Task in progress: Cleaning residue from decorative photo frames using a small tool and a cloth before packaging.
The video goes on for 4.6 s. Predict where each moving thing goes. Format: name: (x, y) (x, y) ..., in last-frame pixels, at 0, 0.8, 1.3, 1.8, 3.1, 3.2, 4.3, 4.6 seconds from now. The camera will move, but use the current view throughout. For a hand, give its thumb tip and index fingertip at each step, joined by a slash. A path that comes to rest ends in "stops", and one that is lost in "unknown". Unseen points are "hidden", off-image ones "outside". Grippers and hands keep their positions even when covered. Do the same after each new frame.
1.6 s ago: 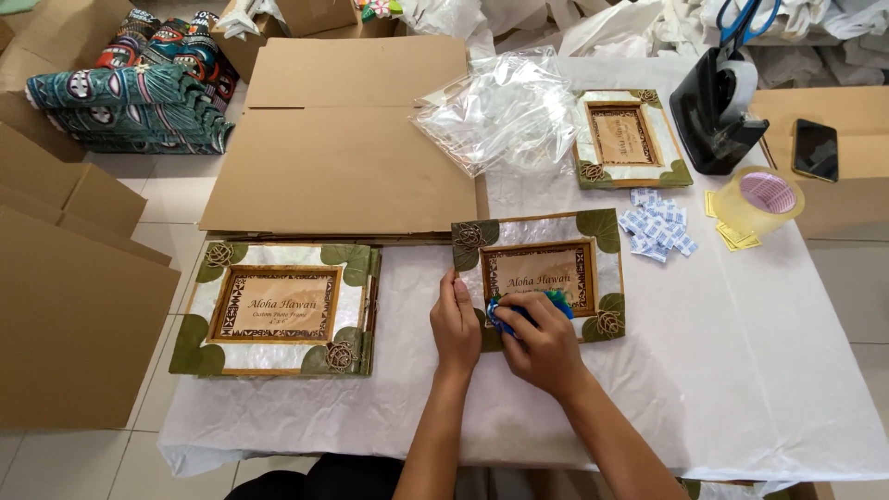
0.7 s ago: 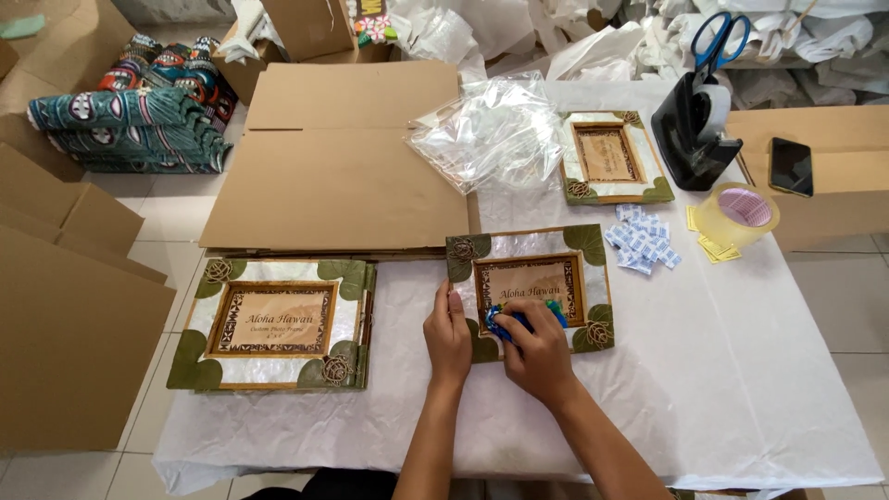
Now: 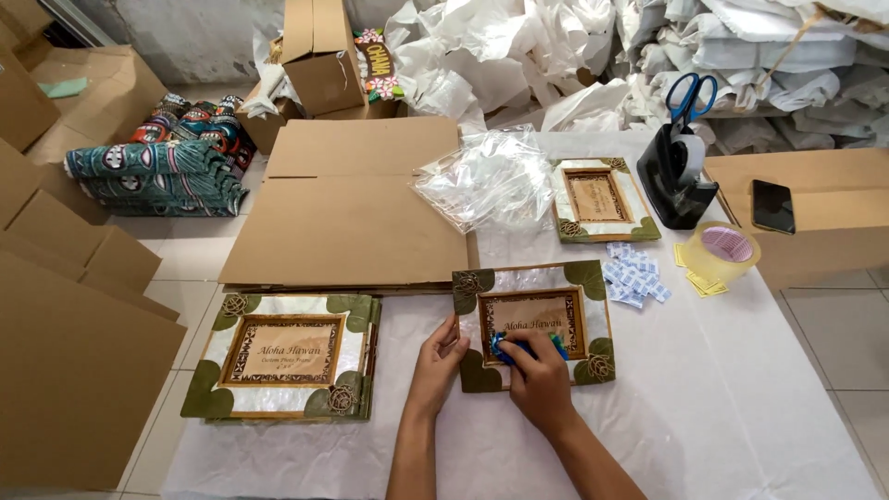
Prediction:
blue and green patterned cloth: (525, 346) (515, 338) (546, 330) (522, 331) (514, 305) (513, 309) (526, 292) (539, 307)
right hand: (514, 352)/(501, 343) (500, 350)/(486, 341) (544, 339)/(539, 323) (506, 348)/(490, 322) (486, 325)/(479, 296) (462, 324)/(455, 293) (516, 301)/(515, 274) (497, 303)/(487, 278)

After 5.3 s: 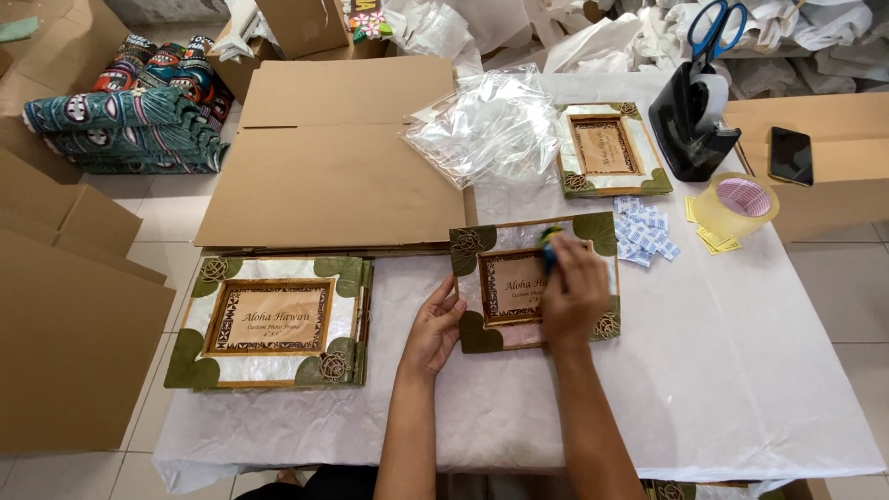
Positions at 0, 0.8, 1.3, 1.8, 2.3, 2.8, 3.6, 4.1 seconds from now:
blue and green patterned cloth: (554, 251) (497, 282) (496, 290) (492, 289) (501, 302) (502, 317) (527, 321) (522, 315)
right hand: (554, 259)/(546, 242) (467, 290)/(465, 271) (467, 307)/(462, 303) (479, 289)/(472, 277) (470, 316)/(464, 312) (480, 343)/(474, 340) (513, 342)/(504, 335) (497, 333)/(492, 319)

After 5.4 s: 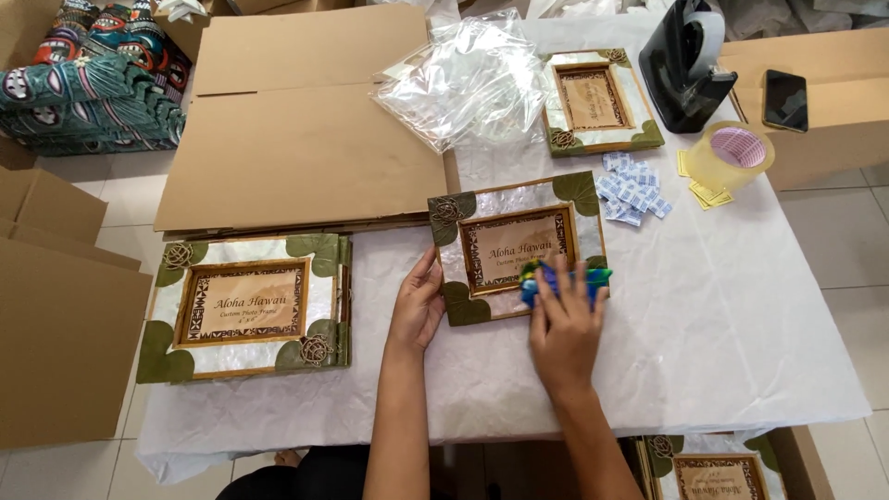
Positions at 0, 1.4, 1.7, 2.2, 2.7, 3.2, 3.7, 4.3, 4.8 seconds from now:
blue and green patterned cloth: (563, 282) (591, 276) (587, 290) (593, 283) (584, 281) (587, 274) (586, 258) (593, 246) (601, 221)
right hand: (540, 299)/(534, 272) (597, 266)/(598, 253) (587, 279)/(591, 270) (610, 263)/(610, 249) (598, 262)/(594, 245) (597, 259)/(595, 238) (591, 253)/(602, 218) (613, 221)/(611, 208) (601, 221)/(599, 207)

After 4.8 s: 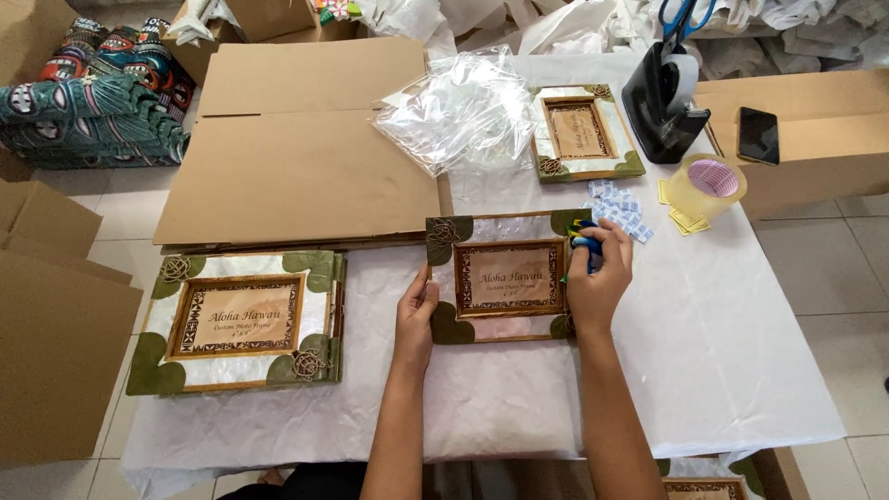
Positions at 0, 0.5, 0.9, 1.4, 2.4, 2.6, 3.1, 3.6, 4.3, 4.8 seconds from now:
white photo frame with green leaf corners: (510, 276) (517, 276) (518, 275) (525, 265) (523, 265) (523, 265) (524, 266) (521, 264) stops
blue and green patterned cloth: (585, 246) (591, 253) (590, 254) (547, 233) (514, 235) (551, 248) (533, 221) (508, 236) (503, 233) (560, 216)
left hand: (434, 282)/(426, 260) (431, 271)/(435, 256) (434, 236)/(445, 228) (438, 239)/(442, 227) (439, 238)/(446, 225) (435, 242)/(443, 228) (435, 246)/(442, 233) (440, 227)/(444, 219) (436, 236)/(447, 220) (431, 238)/(445, 224)
right hand: (584, 246)/(582, 233) (592, 253)/(592, 241) (594, 254)/(593, 245) (530, 226)/(530, 211) (503, 237)/(495, 223) (572, 224)/(572, 211) (528, 227)/(525, 209) (494, 237)/(484, 227) (491, 238)/(482, 212) (553, 227)/(544, 207)

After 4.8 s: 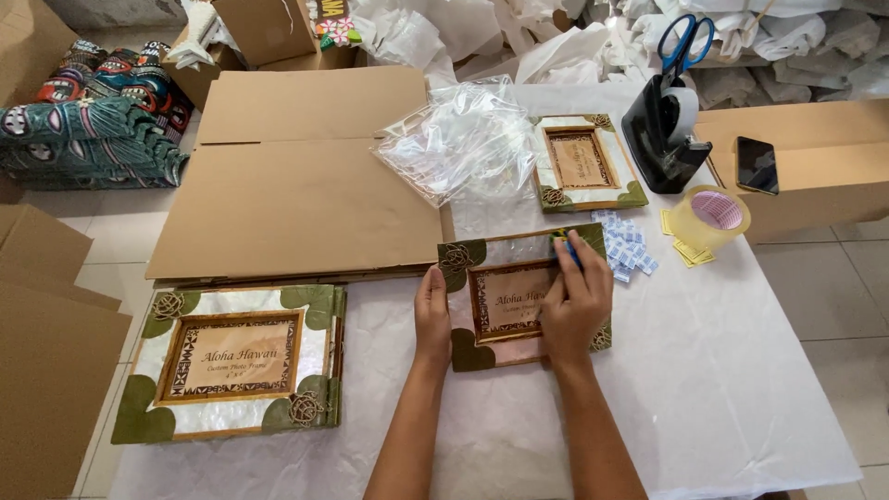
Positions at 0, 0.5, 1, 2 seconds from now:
blue and green patterned cloth: (568, 253) (534, 286) (579, 280) (596, 257)
right hand: (561, 264)/(551, 244) (511, 283)/(490, 256) (599, 255)/(607, 258) (591, 260)/(591, 238)

